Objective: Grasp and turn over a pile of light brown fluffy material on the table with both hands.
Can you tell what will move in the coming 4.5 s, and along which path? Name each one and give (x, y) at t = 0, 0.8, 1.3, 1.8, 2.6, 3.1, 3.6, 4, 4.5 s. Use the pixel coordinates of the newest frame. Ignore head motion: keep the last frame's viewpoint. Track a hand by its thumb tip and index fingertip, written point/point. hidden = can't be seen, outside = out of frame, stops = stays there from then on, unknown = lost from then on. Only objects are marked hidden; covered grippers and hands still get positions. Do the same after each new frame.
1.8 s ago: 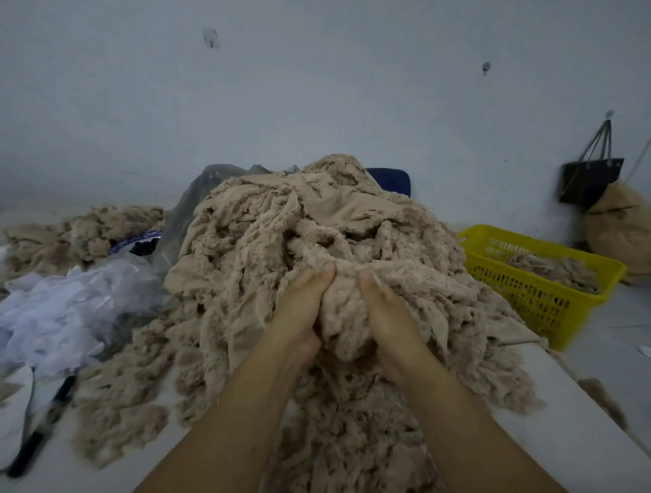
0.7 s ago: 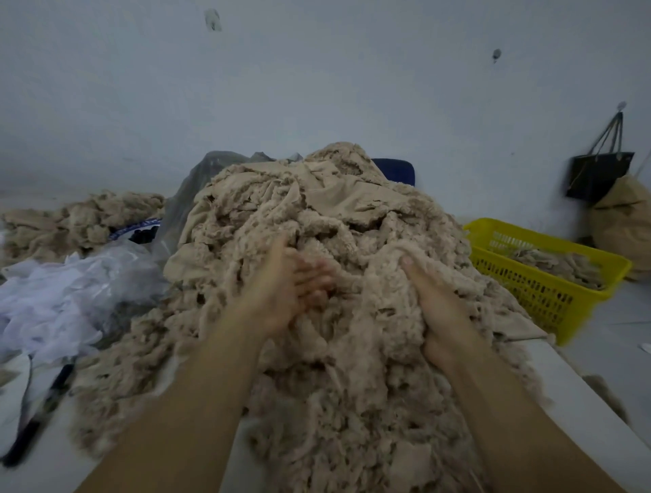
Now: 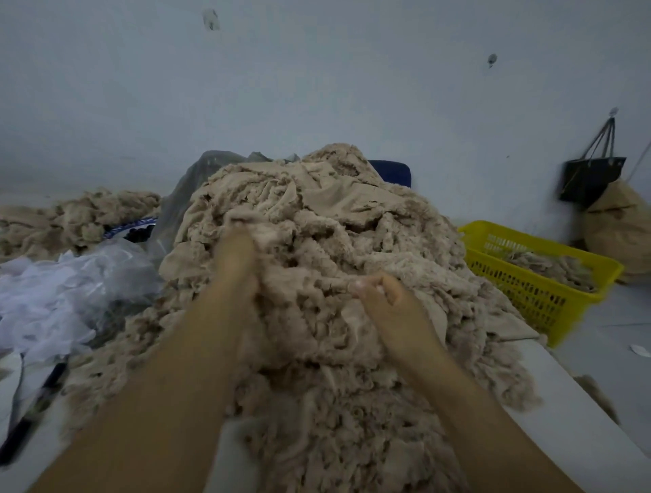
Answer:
pile of light brown fluffy fabric: (334, 274) (336, 275) (337, 275) (341, 277) (344, 277) (344, 277) (348, 275) (339, 273) (334, 273)
left hand: (247, 219)/(255, 223) (327, 299)/(340, 295) (356, 260)/(370, 267) (383, 243)/(397, 270) (369, 284)/(379, 293) (335, 275)/(355, 268) (351, 253)/(360, 259) (300, 242)/(312, 241) (289, 232)/(320, 239)
right hand: (357, 276)/(355, 296) (431, 233)/(417, 229) (390, 266)/(385, 268) (368, 280)/(359, 282) (386, 294)/(385, 317) (411, 265)/(413, 295) (379, 263)/(354, 289) (422, 277)/(416, 270) (342, 256)/(331, 268)

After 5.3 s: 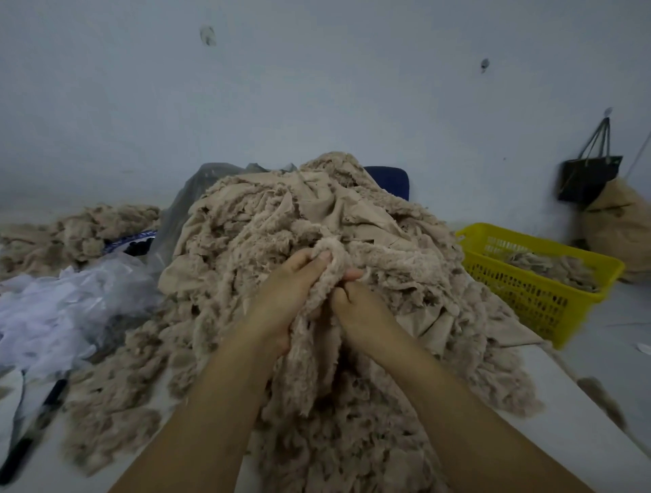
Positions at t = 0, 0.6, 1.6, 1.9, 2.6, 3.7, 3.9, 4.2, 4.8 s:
left hand: (326, 252)/(336, 256) (299, 225)/(305, 244) (344, 265)/(345, 237) (348, 267)/(362, 275) (352, 255)/(365, 265) (301, 237)/(314, 239) (294, 244)/(292, 242) (296, 222)/(293, 226) (313, 231)/(327, 248)
right hand: (329, 283)/(329, 302) (303, 253)/(302, 231) (377, 247)/(389, 278) (403, 242)/(429, 273) (359, 261)/(354, 275) (387, 293)/(384, 300) (392, 279)/(387, 291) (355, 308)/(350, 302) (433, 255)/(431, 286)

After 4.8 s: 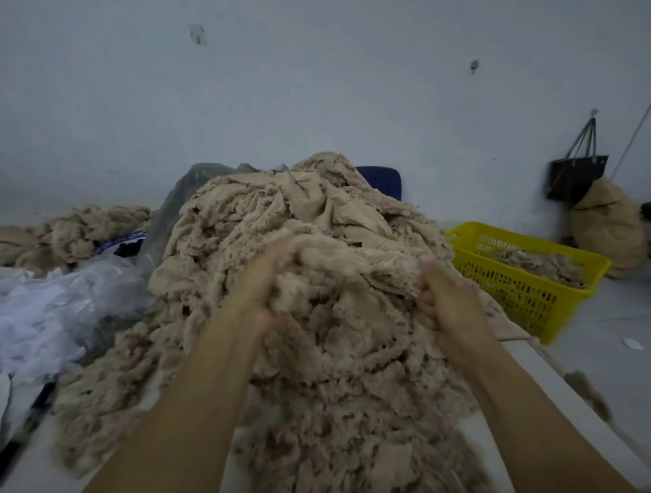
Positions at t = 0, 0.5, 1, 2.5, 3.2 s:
left hand: (302, 231)/(316, 247) (371, 263)/(387, 279) (367, 257)/(369, 268) (305, 237)/(322, 241) (291, 244)/(314, 254)
right hand: (421, 253)/(419, 283) (401, 288)/(390, 293) (371, 284)/(360, 278) (379, 268)/(361, 325) (388, 279)/(386, 335)

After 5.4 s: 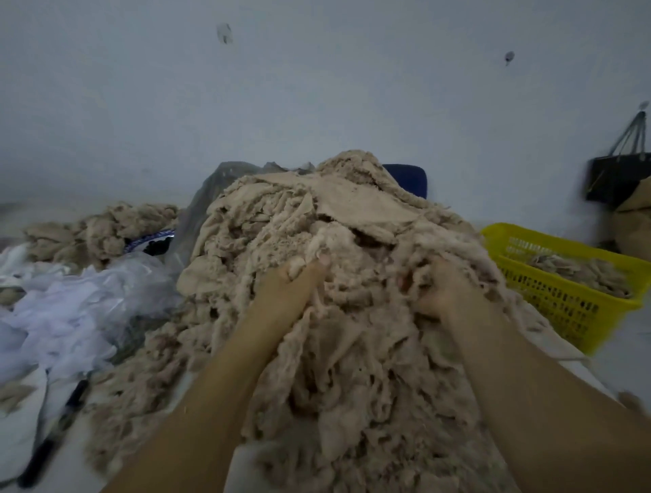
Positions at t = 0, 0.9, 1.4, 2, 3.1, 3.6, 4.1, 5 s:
pile of light brown fluffy fabric: (351, 283) (364, 285) (395, 285) (398, 288) (339, 283) (348, 276) stops
light brown fluffy fabric scrap: hidden hidden hidden hidden (319, 296) (341, 293) (252, 263) hidden
left hand: (324, 253)/(324, 294) (418, 282)/(406, 285) (420, 270)/(429, 291) (360, 239)/(374, 252) (294, 248)/(301, 275) (344, 222)/(362, 252) (223, 196)/(224, 180) (385, 282)/(379, 290)
right hand: (415, 250)/(413, 262) (407, 254)/(377, 274) (412, 299)/(414, 281) (431, 361)/(412, 370) (354, 283)/(362, 309) (371, 223)/(364, 254) (387, 317)/(396, 335) (396, 271)/(387, 286)

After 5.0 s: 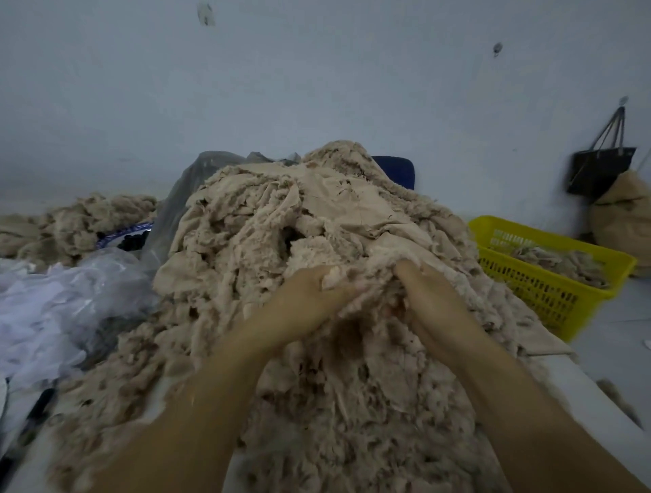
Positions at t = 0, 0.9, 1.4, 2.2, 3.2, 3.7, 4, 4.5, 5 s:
light brown fluffy fabric scrap: (374, 295) (564, 248) hidden hidden hidden hidden hidden hidden hidden
light brown fluffy fabric scrap: hidden (354, 299) (214, 208) hidden hidden hidden hidden hidden hidden
light brown fluffy fabric scrap: hidden hidden hidden (390, 279) (410, 290) (428, 298) (533, 250) hidden hidden
light brown fluffy fabric scrap: hidden hidden hidden hidden hidden hidden (383, 284) (374, 269) (354, 274)
left hand: (377, 280)/(370, 289) (347, 291)/(331, 283) (221, 218)/(234, 205) (373, 250)/(371, 263) (334, 224)/(323, 272) (368, 303)/(375, 288) (364, 268)/(364, 273) (327, 237)/(323, 246) (310, 221)/(328, 235)
right hand: (388, 268)/(378, 284) (526, 246)/(470, 253) (399, 296)/(388, 311) (396, 296)/(400, 300) (424, 268)/(408, 269) (444, 249)/(426, 257) (395, 273)/(391, 267) (424, 263)/(417, 281) (427, 277)/(426, 298)

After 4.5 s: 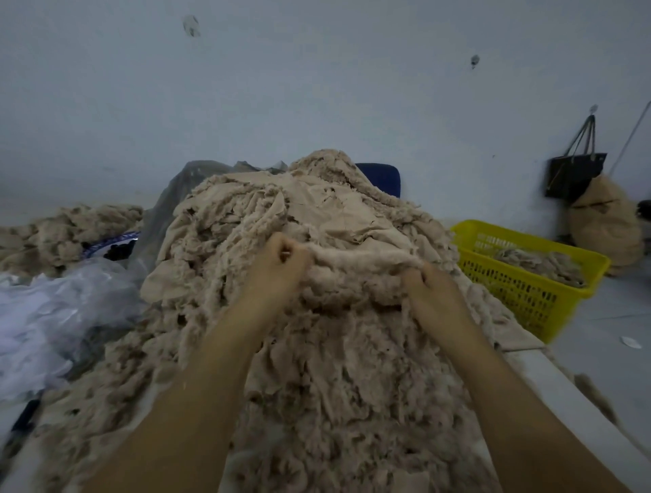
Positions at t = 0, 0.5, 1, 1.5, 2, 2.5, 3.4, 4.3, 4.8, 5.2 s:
light brown fluffy fabric scrap: (356, 272) (337, 277) (309, 265) (327, 303) (353, 283) (567, 323) hidden hidden hidden hidden
left hand: (311, 243)/(307, 251) (294, 228)/(311, 241) (300, 222)/(316, 223) (344, 267)/(330, 294) (361, 237)/(349, 276) (385, 281)/(386, 287) (307, 247)/(314, 254) (328, 260)/(307, 299) (243, 236)/(252, 243) (276, 244)/(248, 287)
right hand: (403, 266)/(398, 283) (407, 279)/(407, 299) (300, 297)/(309, 315) (402, 293)/(406, 297) (335, 291)/(340, 271) (432, 271)/(421, 276) (372, 288)/(364, 291) (375, 279)/(374, 267) (375, 313)/(395, 294) (372, 273)/(368, 277)

